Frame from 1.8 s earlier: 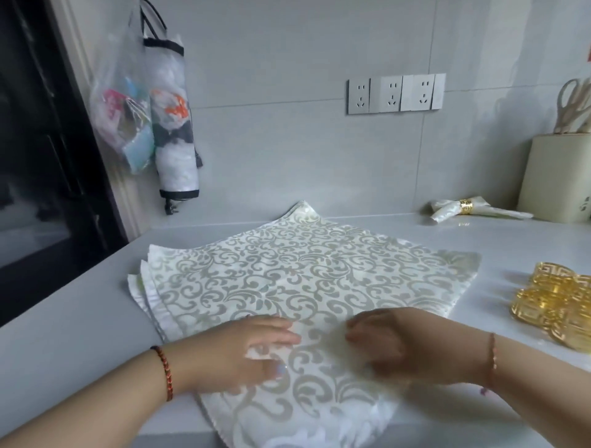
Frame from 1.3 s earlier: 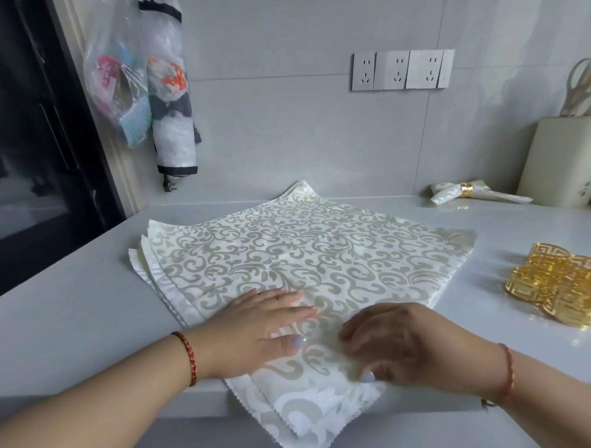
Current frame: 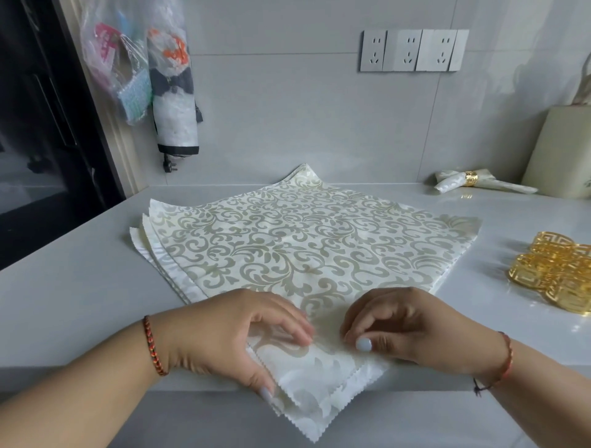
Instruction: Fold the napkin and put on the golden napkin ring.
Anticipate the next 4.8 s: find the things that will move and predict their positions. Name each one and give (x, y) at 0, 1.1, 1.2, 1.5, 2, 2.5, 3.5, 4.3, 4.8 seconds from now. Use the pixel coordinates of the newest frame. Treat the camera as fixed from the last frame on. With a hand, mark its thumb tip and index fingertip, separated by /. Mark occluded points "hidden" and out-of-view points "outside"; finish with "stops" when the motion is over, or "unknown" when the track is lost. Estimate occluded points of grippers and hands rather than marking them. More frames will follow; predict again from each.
white patterned napkin: (305, 251) (304, 245) (305, 243) (301, 243) (294, 252) (293, 242) (301, 238) stops
left hand: (277, 394)/(314, 341) (290, 307)/(280, 303) (285, 319)/(281, 303) (280, 305)/(271, 311) (270, 204)/(263, 208) (276, 197)/(267, 196) (288, 193)/(279, 197) (294, 201)/(289, 193) (288, 199)/(287, 196)
right hand: (353, 340)/(349, 336) (349, 323)/(350, 325) (356, 304)/(359, 315) (401, 282)/(392, 296) (325, 197)/(332, 203) (317, 193)/(322, 199) (311, 194)/(317, 195) (302, 197)/(306, 195) (304, 198)/(309, 194)

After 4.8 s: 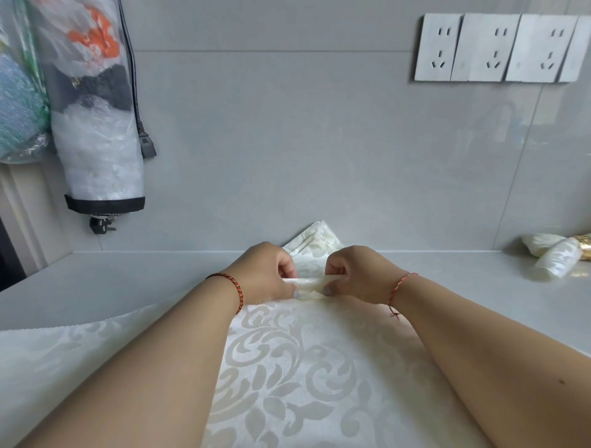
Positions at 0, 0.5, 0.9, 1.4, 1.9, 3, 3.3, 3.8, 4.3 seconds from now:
white patterned napkin: (314, 365) (314, 370) (315, 373) (318, 378) (321, 382) (329, 406) (330, 410) (333, 426) (335, 432)
left hand: (295, 292)/(294, 287) (296, 298)/(291, 303) (301, 315)/(296, 303) (287, 327)/(290, 323) (286, 339)/(287, 314) (283, 357)/(285, 328) (270, 357)/(281, 350) (282, 376)/(271, 388) (263, 388)/(279, 386)
right hand: (323, 289)/(333, 284) (328, 297)/(333, 298) (329, 311)/(335, 297) (344, 320)/(336, 321) (346, 336)/(348, 316) (371, 354)/(359, 329) (384, 343)/(378, 346) (376, 379)/(380, 363) (389, 378)/(384, 373)

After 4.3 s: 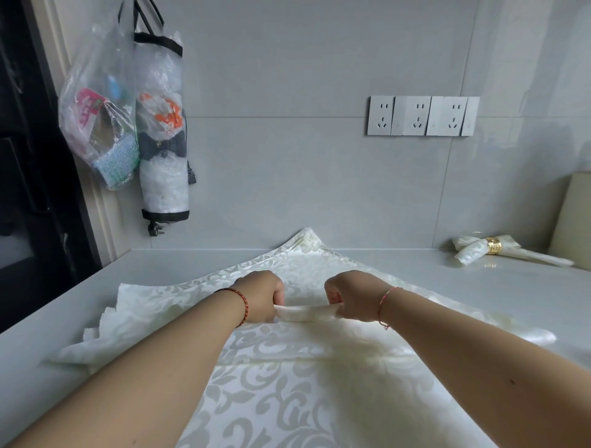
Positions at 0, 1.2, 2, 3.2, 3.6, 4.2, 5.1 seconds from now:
white patterned napkin: (307, 334) (309, 342) (307, 348) (293, 354) (291, 433) outside outside
left hand: (270, 315)/(278, 310) (268, 323)/(279, 332) (256, 336)/(276, 346) (260, 354)/(245, 343) outside/(214, 438) outside (247, 443)/outside
right hand: (337, 309)/(335, 306) (354, 322)/(337, 330) (366, 328)/(341, 330) (322, 349)/(341, 347) (347, 411)/(369, 412) (315, 421)/(267, 431) unknown

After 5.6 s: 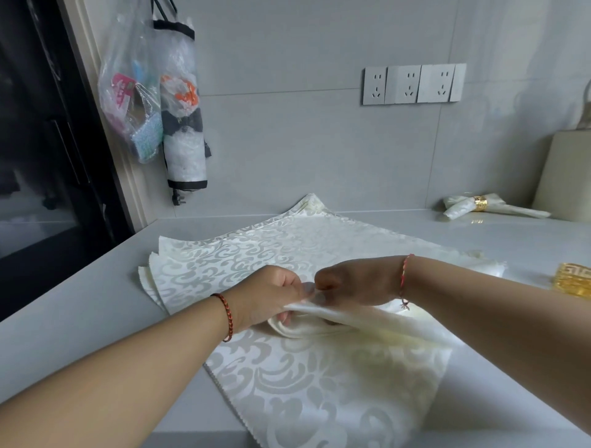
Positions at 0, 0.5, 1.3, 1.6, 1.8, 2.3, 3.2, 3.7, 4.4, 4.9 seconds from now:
white patterned napkin: (328, 316) (341, 316) (357, 329) (361, 328) (365, 326) (371, 324) (372, 335) (340, 321) (339, 331) (340, 318)
left hand: (316, 281)/(297, 304) (327, 288)/(305, 306) (325, 330)/(341, 297) (327, 360)/(328, 347) (327, 362)/(327, 346) (327, 367)/(322, 353) (324, 332)/(343, 308) (334, 292)/(310, 306) (336, 340)/(334, 309) (337, 316)/(343, 288)
right hand: (310, 296)/(333, 302) (331, 296)/(357, 309) (350, 318)/(352, 324) (350, 313)/(369, 316) (364, 262)/(378, 271) (386, 311)/(398, 302) (395, 305)/(392, 298) (357, 307)/(361, 307) (347, 322)/(352, 314) (355, 307)/(370, 305)

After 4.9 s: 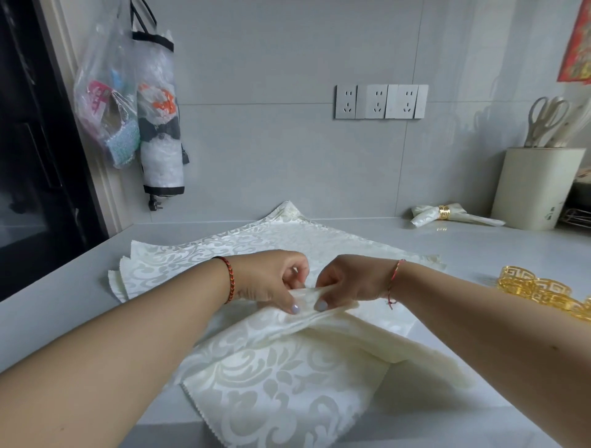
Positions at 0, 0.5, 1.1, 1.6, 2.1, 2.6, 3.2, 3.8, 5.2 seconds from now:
white patterned napkin: (300, 316) (332, 311) (334, 304) (275, 251) (268, 251) (280, 264) (286, 274) (292, 276) (295, 287)
golden napkin ring: (492, 310) (492, 310) (497, 307) (394, 219) (378, 246) (362, 257) (332, 267) (325, 257) (317, 268)
left hand: (298, 314)/(304, 288) (332, 308)/(356, 301) (325, 303)/(353, 292) (267, 263)/(281, 244) (253, 259)/(266, 242) (269, 274)/(283, 256) (277, 279)/(297, 263) (280, 286)/(308, 261) (283, 295)/(310, 275)
right hand: (315, 306)/(330, 304) (361, 277)/(359, 278) (491, 325)/(472, 295) (390, 238)/(386, 215) (381, 269)/(380, 243) (365, 282)/(362, 254) (333, 292)/(334, 264) (322, 278)/(330, 259) (322, 290)/(320, 262)

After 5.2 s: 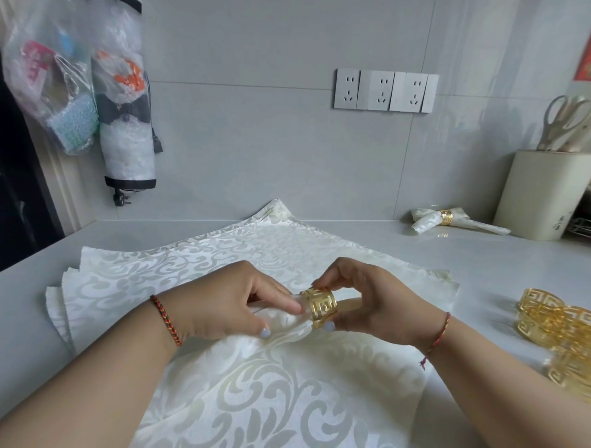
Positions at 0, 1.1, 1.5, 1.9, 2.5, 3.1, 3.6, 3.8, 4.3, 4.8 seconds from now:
white patterned napkin: (286, 323) (294, 301) (297, 285) (292, 297) (297, 297) (299, 296) (298, 303) (298, 303) (300, 272) (307, 282)
golden napkin ring: (319, 307) (311, 282) (296, 284) (291, 294) (305, 290) (309, 290) (304, 299) (305, 298) (306, 266) (314, 275)
left hand: (270, 330)/(307, 310) (306, 293)/(309, 265) (302, 289)/(300, 284) (299, 311)/(296, 288) (285, 300)/(271, 283) (281, 280)/(279, 278) (271, 277)/(277, 287) (292, 306)/(279, 297) (272, 290)/(279, 262) (298, 277)/(289, 269)
right hand: (320, 325)/(318, 288) (321, 267)/(324, 287) (338, 254)/(342, 273) (323, 271)/(320, 259) (329, 272)/(333, 271) (331, 289)/(323, 294) (340, 299)/(319, 295) (341, 294)/(320, 292) (337, 260)/(339, 239) (331, 264)/(327, 264)

